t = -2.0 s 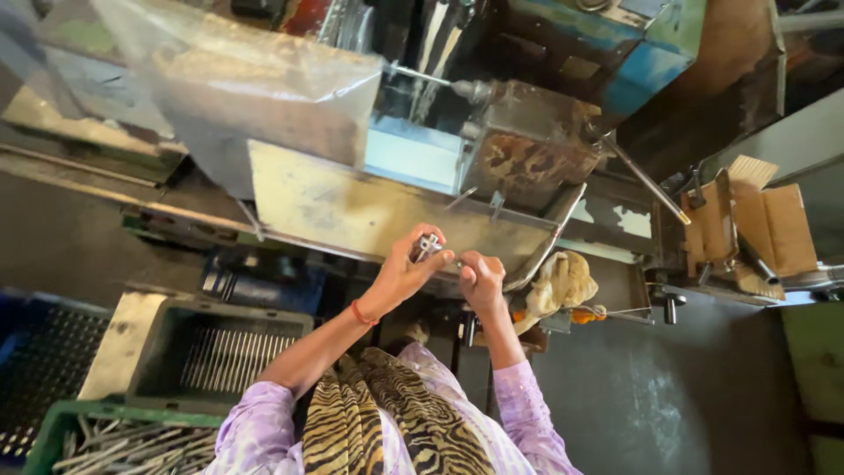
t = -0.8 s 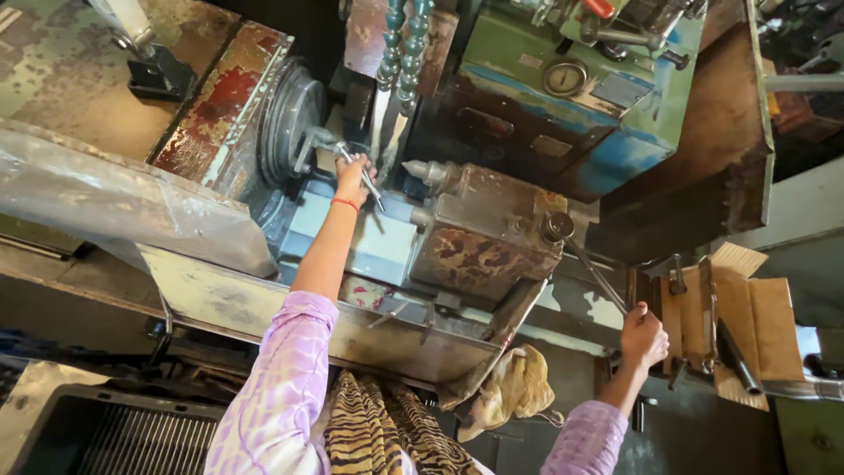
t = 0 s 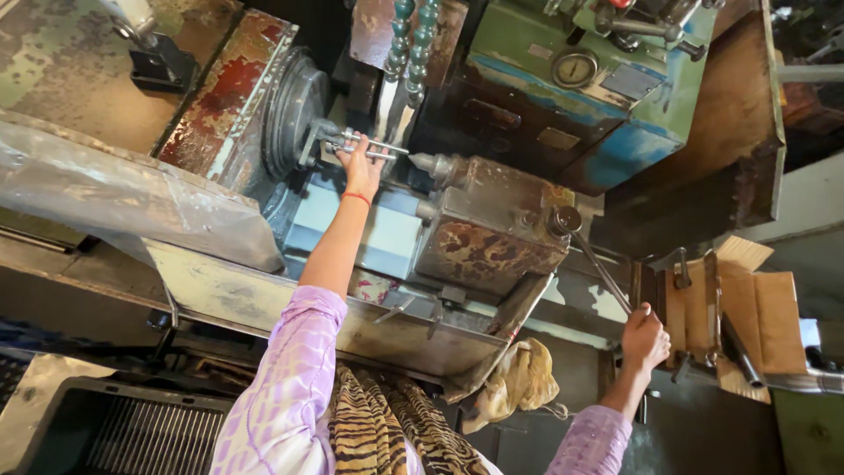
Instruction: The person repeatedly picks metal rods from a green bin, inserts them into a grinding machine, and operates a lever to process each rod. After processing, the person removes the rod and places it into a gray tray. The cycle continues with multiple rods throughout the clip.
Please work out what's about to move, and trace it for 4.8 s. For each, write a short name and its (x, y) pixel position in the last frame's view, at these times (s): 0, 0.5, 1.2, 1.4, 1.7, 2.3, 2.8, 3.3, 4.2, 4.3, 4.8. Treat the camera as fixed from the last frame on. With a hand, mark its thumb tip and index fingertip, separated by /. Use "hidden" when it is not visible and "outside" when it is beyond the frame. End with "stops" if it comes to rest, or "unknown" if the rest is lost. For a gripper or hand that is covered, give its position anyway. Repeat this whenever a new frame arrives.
steel rod: (369, 154) (367, 154) (354, 215) (291, 265) (215, 351) (118, 445) outside outside hidden hidden hidden
metal ring clamp with screw: (332, 145) (332, 146) (349, 210) (283, 265) (203, 363) (90, 470) outside outside (267, 455) (264, 457) outside
left hand: (367, 128)/(347, 124) (367, 126)/(352, 123) (378, 213)/(369, 214) (322, 259)/(306, 274) (238, 341)/(212, 343) (155, 402)/(153, 435) (123, 425)/(132, 454) (149, 410)/(169, 411) outside outside outside
right hand: (645, 300)/(641, 312) (644, 300)/(643, 312) (513, 418)/(505, 419) (506, 415)/(500, 412) (402, 373)/(398, 363) (197, 393)/(202, 404) (154, 429)/(152, 426) (159, 426)/(162, 415) (335, 427)/(342, 424) (332, 429)/(339, 424) (309, 450)/(316, 439)

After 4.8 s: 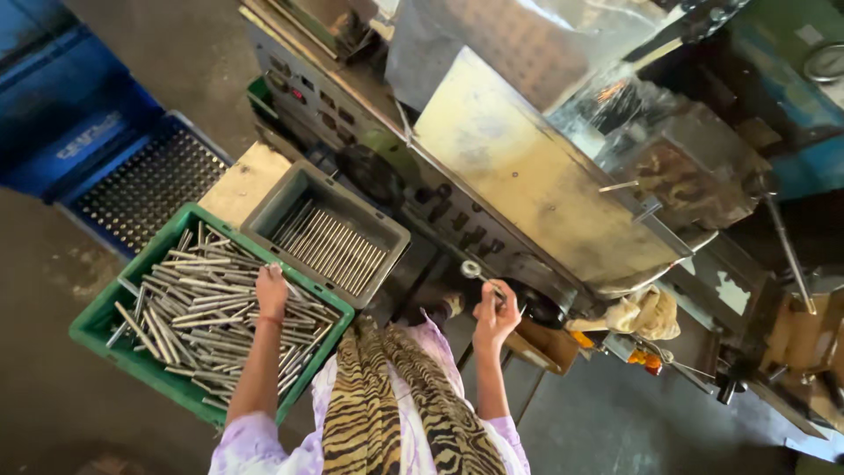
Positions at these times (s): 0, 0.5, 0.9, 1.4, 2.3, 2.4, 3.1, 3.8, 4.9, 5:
steel rod: (273, 272) (415, 268) (423, 277) (409, 284) (463, 268) (468, 267) (485, 262) (474, 269) (597, 105) (596, 108)
metal ring clamp with screw: (473, 270) (438, 240) (445, 278) (456, 259) (474, 267) (478, 265) (503, 260) (505, 246) (589, 67) (587, 69)
long steel tailstock lever: (790, 253) (790, 253) (790, 253) (790, 253) (790, 253) (790, 253) (790, 253) (790, 253) (772, 258) (768, 256)
left hand: (270, 248)/(283, 259) (440, 249)/(443, 232) (449, 290)/(450, 269) (462, 264)/(459, 262) (487, 284)/(483, 265) (492, 283)/(488, 265) (511, 272)/(511, 259) (512, 260)/(509, 250) (626, 56)/(607, 61) (623, 59)/(602, 57)
right hand: (487, 285)/(490, 281) (460, 256)/(460, 249) (469, 271)/(462, 286) (475, 281)/(482, 280) (493, 299)/(495, 290) (497, 294)/(499, 286) (521, 309)/(520, 311) (530, 281)/(523, 292) (796, 274)/(785, 290) (795, 275)/(783, 293)

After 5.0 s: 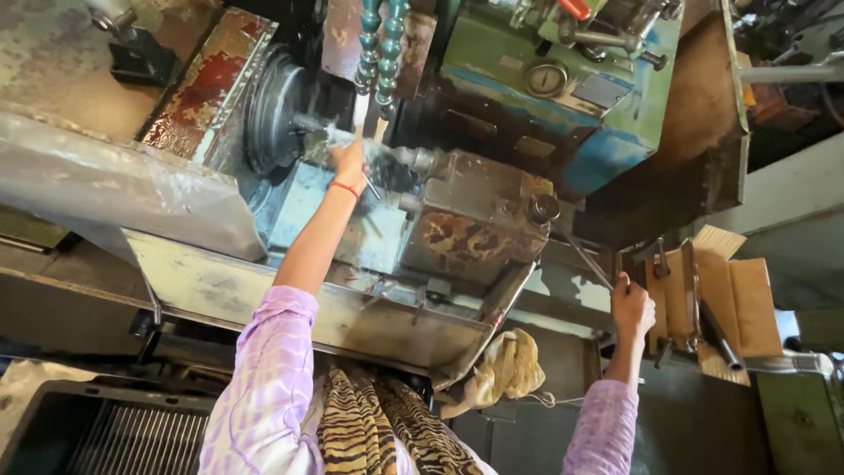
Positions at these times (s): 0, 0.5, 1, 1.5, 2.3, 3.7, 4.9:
steel rod: (372, 144) (372, 144) (372, 144) (365, 144) (379, 140) (345, 152) (165, 373)
steel rod: (368, 182) (366, 182) (366, 188) (367, 176) (375, 147) (363, 142) (328, 153)
metal ring clamp with screw: (338, 150) (341, 148) (342, 150) (348, 147) (349, 124) (329, 133) hidden
metal ring clamp with screw: (332, 133) (332, 133) (332, 133) (332, 133) (364, 126) (315, 148) (177, 361)
left hand: (366, 130)/(349, 133) (365, 133)/(351, 135) (364, 135)/(360, 134) (365, 137)/(351, 126) (383, 126)/(365, 116) (345, 125)/(332, 121) (199, 357)/(174, 360)
right hand: (621, 269)/(622, 286) (632, 274)/(627, 294) (634, 276)/(627, 296) (631, 279)/(627, 298) (636, 276)/(629, 295) (618, 301)/(626, 308) (354, 365)/(352, 360)

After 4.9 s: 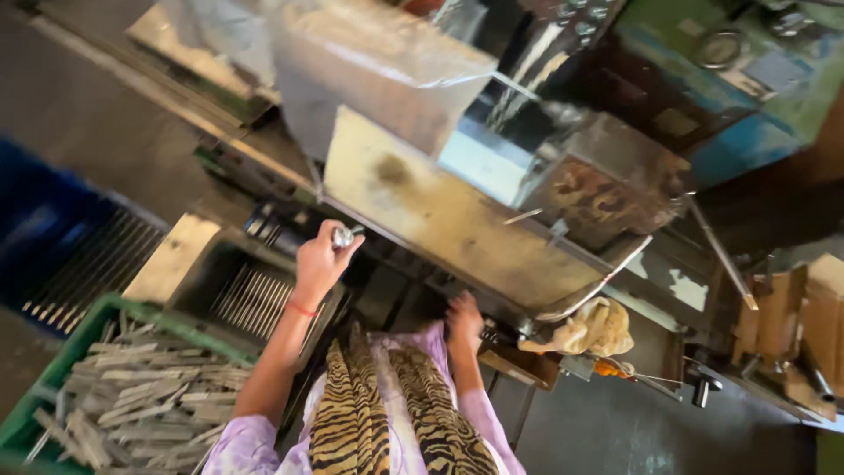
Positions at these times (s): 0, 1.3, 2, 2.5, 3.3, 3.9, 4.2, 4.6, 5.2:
steel rod: (339, 240) (292, 335) hidden hidden hidden hidden hidden hidden hidden
steel rod: hidden hidden hidden hidden (167, 351) (313, 328) (343, 328) (342, 346) (370, 319)
metal ring clamp with screw: (344, 236) (300, 246) (398, 313) (384, 319) (380, 322) (350, 299) (356, 297) (369, 344) (384, 313)
left hand: (360, 237)/(341, 235) (308, 303)/(305, 302) (208, 325)/(209, 321) (240, 353)/(211, 344) (175, 358)/(175, 352) (322, 305)/(331, 294) (358, 307)/(365, 286) (365, 357)/(370, 336) (395, 329)/(392, 312)
right hand: (461, 290)/(457, 287) (326, 259)/(329, 252) (415, 323)/(418, 318) (400, 334)/(403, 326) (395, 335)/(398, 328) (376, 315)/(376, 305) (384, 316)/(384, 306) (402, 322)/(389, 340) (406, 338)/(416, 334)

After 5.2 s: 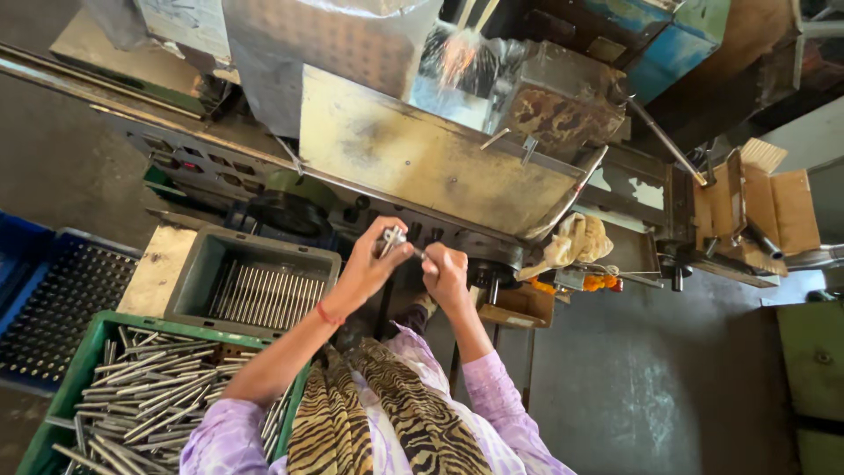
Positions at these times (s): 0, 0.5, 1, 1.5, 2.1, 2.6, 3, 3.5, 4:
steel rod: (386, 245) (400, 261) (387, 274) (409, 258) (393, 255) (450, 133) (465, 80) stops
metal ring clamp with screw: (397, 237) (410, 250) (410, 240) (421, 248) (411, 218) (470, 96) (452, 45) (446, 45) (444, 46)
left hand: (411, 249)/(405, 235) (427, 260)/(419, 243) (420, 247)/(420, 238) (436, 254)/(430, 243) (424, 223)/(420, 221) (479, 101)/(476, 99) (475, 35)/(457, 37) (465, 37)/(455, 35) (463, 40)/(451, 32)
right hand: (422, 257)/(429, 255) (441, 273)/(442, 266) (432, 278)/(448, 284) (454, 277)/(468, 289) (506, 230)/(508, 225) (562, 241)/(566, 252) (609, 222)/(611, 225) (694, 159)/(688, 178) (697, 160)/(688, 182)

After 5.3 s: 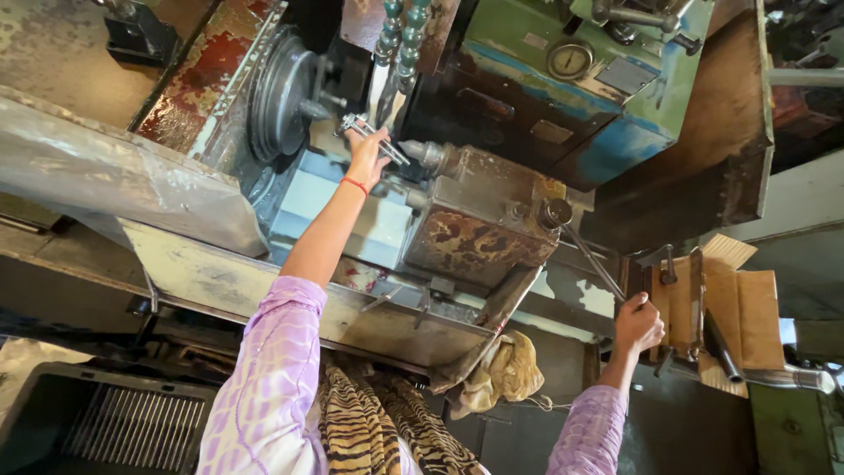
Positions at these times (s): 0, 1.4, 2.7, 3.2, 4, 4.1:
steel rod: (380, 142) (357, 143) (76, 452) (68, 463) (80, 435) (53, 428)
metal ring clamp with screw: (359, 123) (338, 96) (92, 435) (85, 445) (213, 386) (247, 401)
metal ring clamp with screw: (348, 124) (325, 121) hidden hidden hidden hidden
left hand: (389, 123)/(366, 113) (365, 112)/(355, 119) (103, 417)/(93, 442) (81, 430)/(80, 457) (106, 428)/(101, 421) (80, 426)/(72, 416)
right hand: (646, 288)/(638, 302) (529, 407)/(521, 415) (148, 401)/(149, 418) (135, 413)/(131, 417) (244, 403)/(252, 390) (276, 419)/(284, 405)

